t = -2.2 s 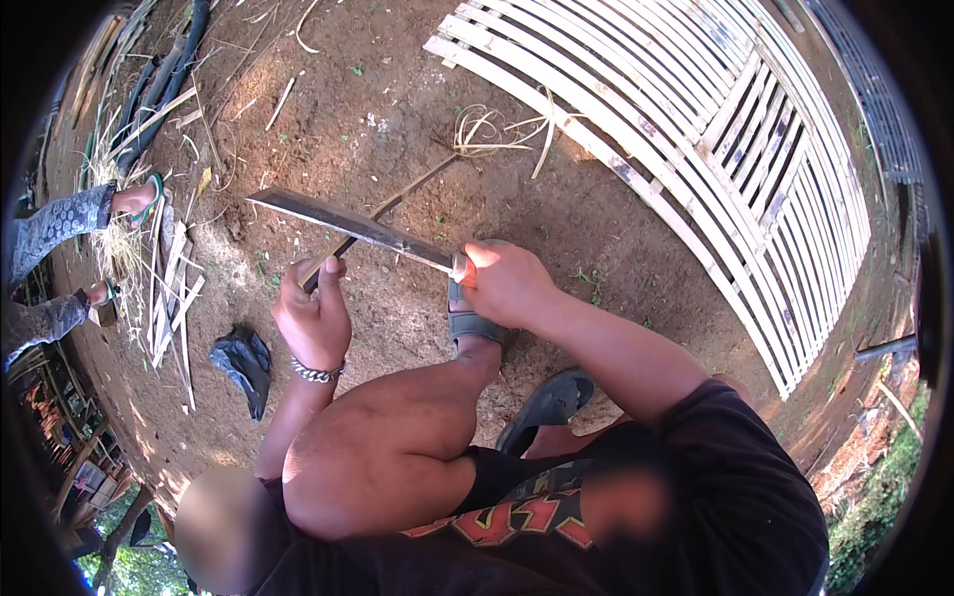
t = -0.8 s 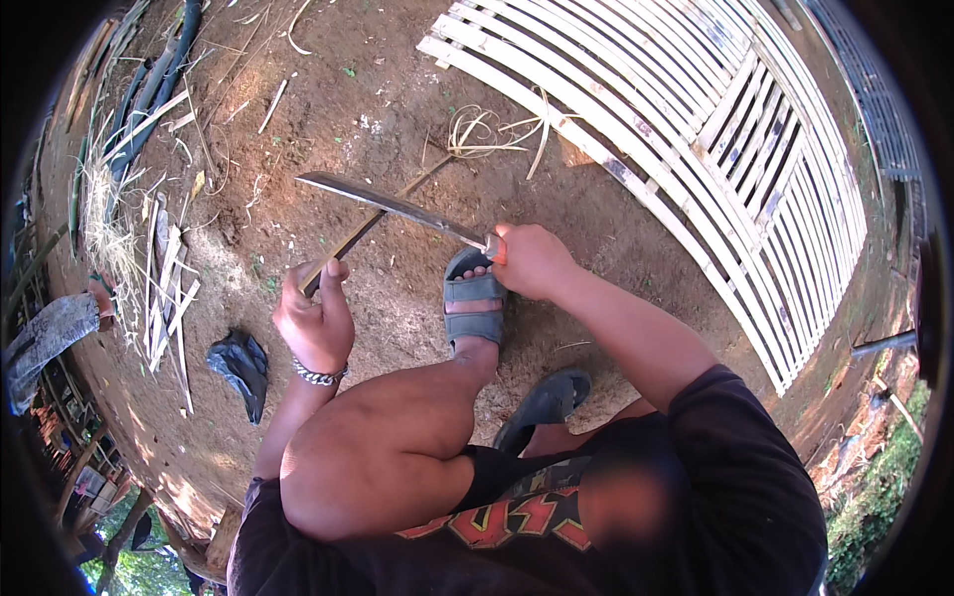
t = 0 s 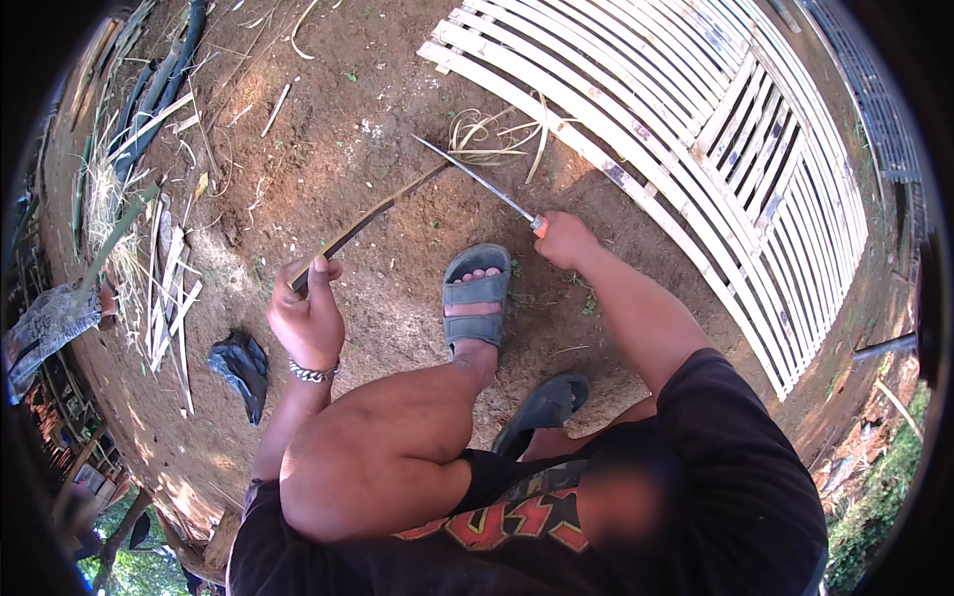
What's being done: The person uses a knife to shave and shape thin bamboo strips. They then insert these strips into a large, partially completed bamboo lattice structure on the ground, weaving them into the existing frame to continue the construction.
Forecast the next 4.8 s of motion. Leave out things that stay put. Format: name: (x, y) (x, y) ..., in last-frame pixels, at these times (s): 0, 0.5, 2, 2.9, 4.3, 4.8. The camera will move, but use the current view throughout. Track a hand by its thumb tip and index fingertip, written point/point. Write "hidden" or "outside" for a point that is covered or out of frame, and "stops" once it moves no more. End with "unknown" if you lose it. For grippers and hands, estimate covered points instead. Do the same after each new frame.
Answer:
machete knife with orange handle: (493, 189) (420, 236) (490, 190) (476, 197) (525, 176) (498, 180)
thin bamboo strip: (376, 210) (369, 238) (377, 232) (382, 239) (411, 212) (421, 195)
left hand: (317, 258)/(315, 261) (331, 286)/(327, 286) (331, 290)/(324, 292) (348, 296)/(334, 297) (322, 152)/(339, 163) (422, 237)/(435, 222)
right hand: (541, 241)/(544, 229) (498, 283)/(499, 261) (536, 245)/(541, 234) (531, 246)/(535, 230) (513, 273)/(523, 257) (471, 269)/(489, 258)

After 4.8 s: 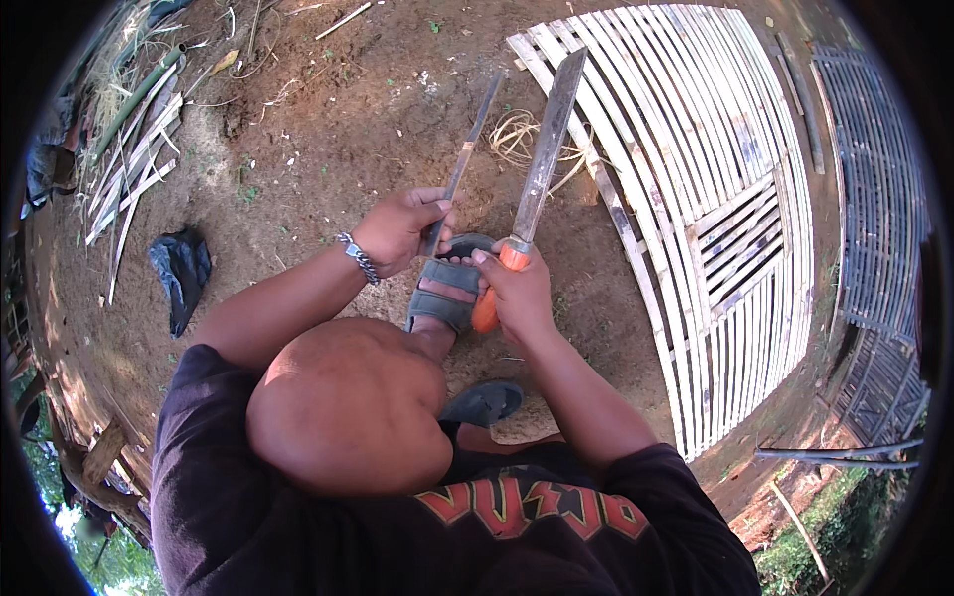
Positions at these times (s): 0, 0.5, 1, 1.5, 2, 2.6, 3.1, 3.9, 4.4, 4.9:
machete knife with orange handle: (535, 186) (472, 208) (453, 196) (417, 220) (472, 174) (501, 156) (510, 158) (411, 232) (444, 201) (422, 211)
thin bamboo strip: (459, 167) (419, 210) (426, 205) (434, 197) (437, 192) (436, 193) (435, 196) (430, 197) (428, 203) (437, 190)
left hand: (444, 206)/(458, 197) (391, 232)/(412, 240) (395, 236)/(415, 239) (397, 234)/(416, 237) (398, 233)/(417, 236) (400, 235)/(420, 236) (393, 233)/(411, 243) (385, 230)/(407, 240) (395, 229)/(419, 231) (394, 235)/(418, 232)
right hand: (476, 255)/(493, 251) (511, 292)/(526, 271) (505, 258)/(511, 241) (490, 263)/(497, 246) (517, 234)/(522, 222) (537, 218)/(543, 205) (545, 221)/(550, 213) (490, 272)/(493, 260) (505, 255)/(509, 245) (499, 251)/(504, 246)

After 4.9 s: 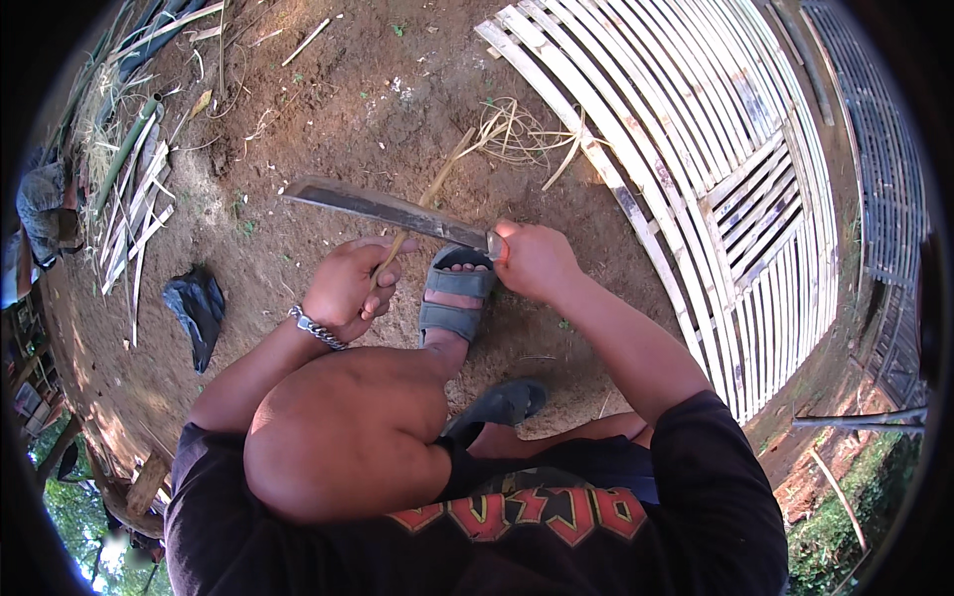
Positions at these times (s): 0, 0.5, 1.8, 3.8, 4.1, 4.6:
machete knife with orange handle: (417, 221) (451, 181) (444, 198) (478, 188) (414, 235) (406, 237)
thin bamboo strip: (423, 201) (428, 203) (418, 211) (404, 226) (406, 219) (410, 215)
left hand: (386, 254)/(411, 246) (391, 251)/(418, 246) (385, 249)/(414, 247) (370, 266)/(397, 265) stops
right hand: (503, 251)/(507, 245) (514, 238)/(517, 228) (523, 234)/(527, 225) (534, 245)/(543, 236) (500, 275)/(506, 260) (497, 267)/(500, 254)

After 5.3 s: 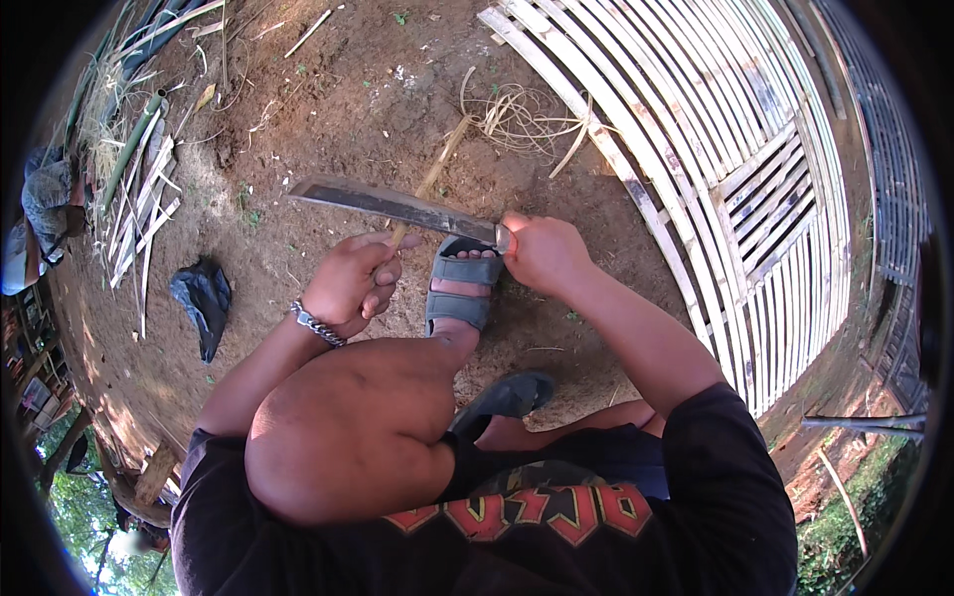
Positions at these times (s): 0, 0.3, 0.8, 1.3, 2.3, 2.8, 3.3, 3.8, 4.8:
machete knife with orange handle: (422, 213) (444, 185) (467, 178) (502, 150) (423, 227) (429, 214) (454, 194) (431, 223) (470, 181)
thin bamboo strip: (422, 191) (416, 195) (419, 191) (429, 177) (413, 207) (417, 194) (415, 202) (415, 195) (408, 214)
left hand: (388, 248)/(413, 242) (385, 246)/(411, 241) (380, 243)/(410, 240) (379, 248)/(409, 243) (379, 260)/(402, 257) (379, 264)/(403, 256) (381, 259)/(404, 252) (375, 266)/(399, 258) (370, 272)/(394, 268)
right hand: (516, 238)/(516, 229) (525, 227)/(525, 219) (545, 214)/(547, 204) (557, 204)/(562, 196) (508, 258)/(510, 245) (516, 252)/(518, 242) (526, 236)/(528, 225) (527, 241)/(525, 233) (537, 229)/(539, 219)

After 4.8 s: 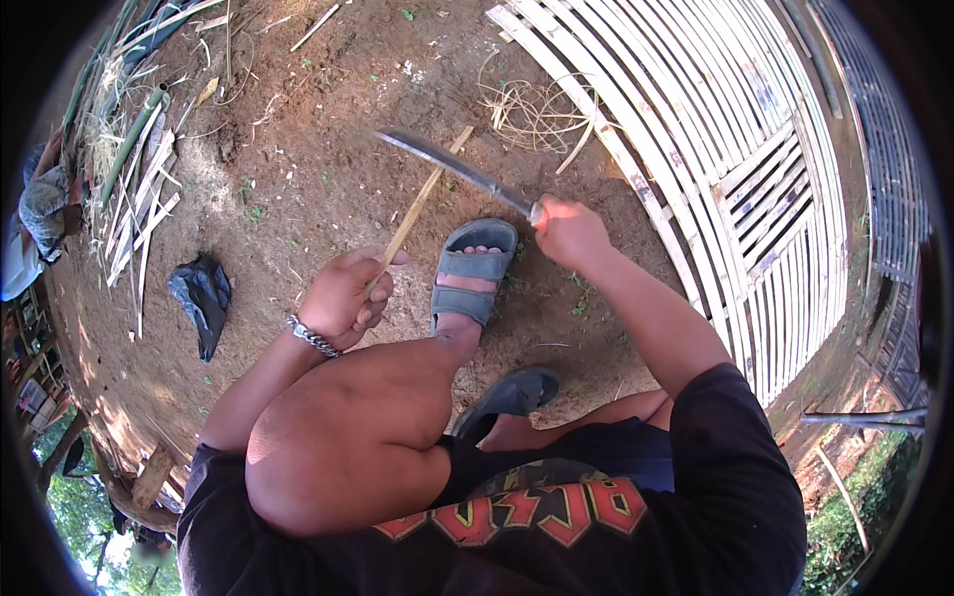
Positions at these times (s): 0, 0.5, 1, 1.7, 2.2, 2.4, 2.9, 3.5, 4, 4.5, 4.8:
machete knife with orange handle: (475, 177) (444, 205) (471, 174) (470, 174) (425, 209) (428, 210) (469, 168) (491, 138) (398, 249) (420, 208) (441, 174)
right hand: (542, 225)/(544, 215) (522, 234)/(524, 226) (545, 201)/(545, 196) (540, 221)/(543, 211) (511, 234)/(510, 228) (514, 221)/(514, 217) (541, 189)/(540, 187) (556, 180)/(555, 175) (483, 272)/(484, 261) (502, 225)/(503, 223) (519, 200)/(517, 196)

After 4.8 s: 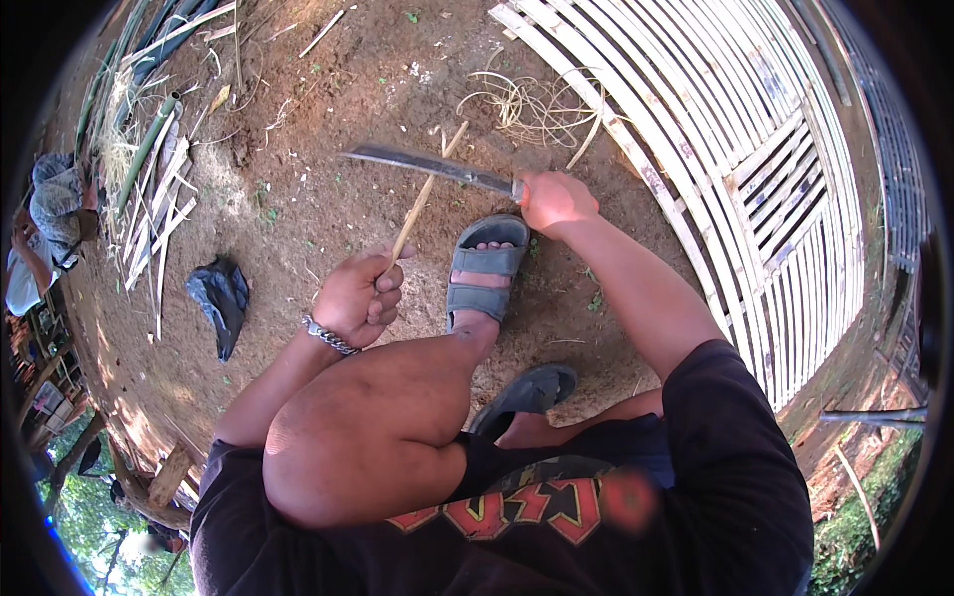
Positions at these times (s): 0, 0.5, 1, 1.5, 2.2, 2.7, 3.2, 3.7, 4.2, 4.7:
machete knife with orange handle: (453, 171) (479, 137) (476, 142) (456, 170) (443, 207) (475, 169) (486, 156) (433, 219) (445, 203) (481, 154)
thin bamboo strip: (420, 201) (420, 194) (416, 197) (414, 222) (416, 224) (417, 220) (397, 226) (402, 230) (409, 220) (410, 215)
left hand: (386, 257)/(409, 253) (380, 256)/(403, 250) (369, 266)/(393, 263) (375, 280)/(397, 278) (384, 278)/(403, 274) (379, 280)/(401, 274) (357, 298)/(378, 292) (370, 275)/(394, 276) stops
right hand: (532, 195)/(530, 192) (549, 173)/(545, 165) (546, 174)/(543, 168) (535, 212)/(533, 203) (520, 236)/(520, 229) (550, 203)/(544, 196) (556, 193)/(549, 183) (511, 249)/(514, 236) (519, 229)/(523, 221) (554, 188)/(548, 181)

